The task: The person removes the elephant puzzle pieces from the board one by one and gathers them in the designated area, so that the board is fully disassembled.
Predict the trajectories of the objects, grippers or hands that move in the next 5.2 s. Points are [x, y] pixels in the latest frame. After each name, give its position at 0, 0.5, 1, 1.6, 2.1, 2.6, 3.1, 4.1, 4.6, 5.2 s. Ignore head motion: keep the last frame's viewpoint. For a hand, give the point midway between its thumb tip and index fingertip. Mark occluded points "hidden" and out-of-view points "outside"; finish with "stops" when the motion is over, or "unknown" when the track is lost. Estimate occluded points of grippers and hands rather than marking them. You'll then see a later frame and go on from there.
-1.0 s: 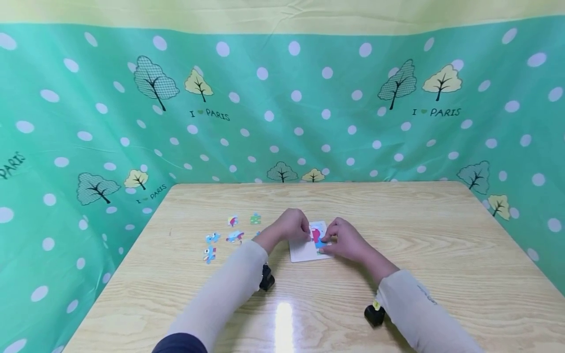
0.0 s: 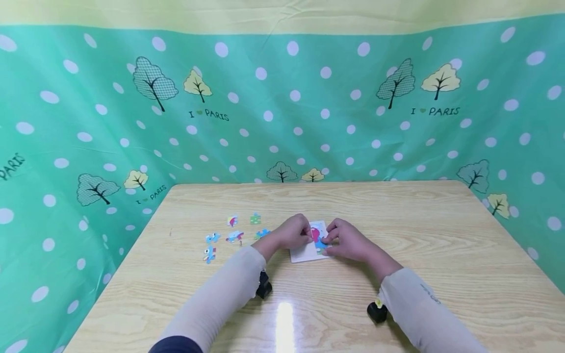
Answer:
pink and white puzzle piece: [317, 231] [317, 230] [317, 230] [316, 226] [305, 227] [284, 232] [256, 244] [236, 254] stops
left hand: [308, 242] [307, 240] [309, 231] [309, 225] [301, 224] [279, 229] [251, 242] [232, 248] [269, 240] [307, 244]

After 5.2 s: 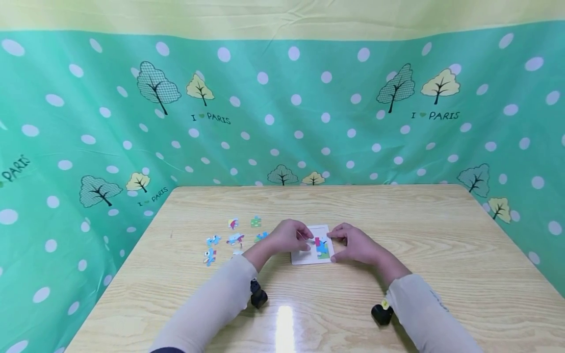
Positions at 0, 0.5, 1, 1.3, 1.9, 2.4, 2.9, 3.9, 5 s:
pink and blue puzzle piece: [320, 241] [320, 241] [321, 241] [321, 240] [315, 234] [303, 236] [281, 237] [263, 254] hidden
left hand: [308, 247] [315, 246] [317, 247] [316, 242] [309, 234] [298, 235] [275, 237] [255, 253] [308, 251]

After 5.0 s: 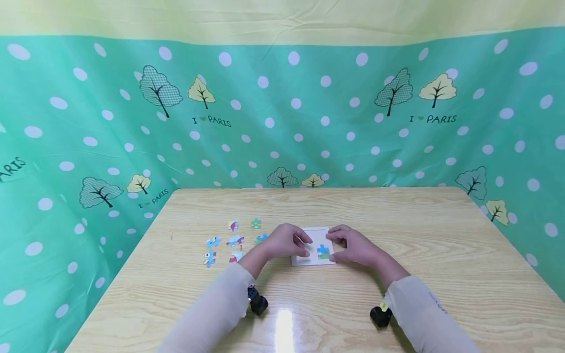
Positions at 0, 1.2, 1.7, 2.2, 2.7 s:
blue and green puzzle piece: [323, 252] [325, 251] [311, 241] [287, 225] [275, 223]
left hand: [307, 252] [321, 253] [307, 237] [282, 222] [270, 220]

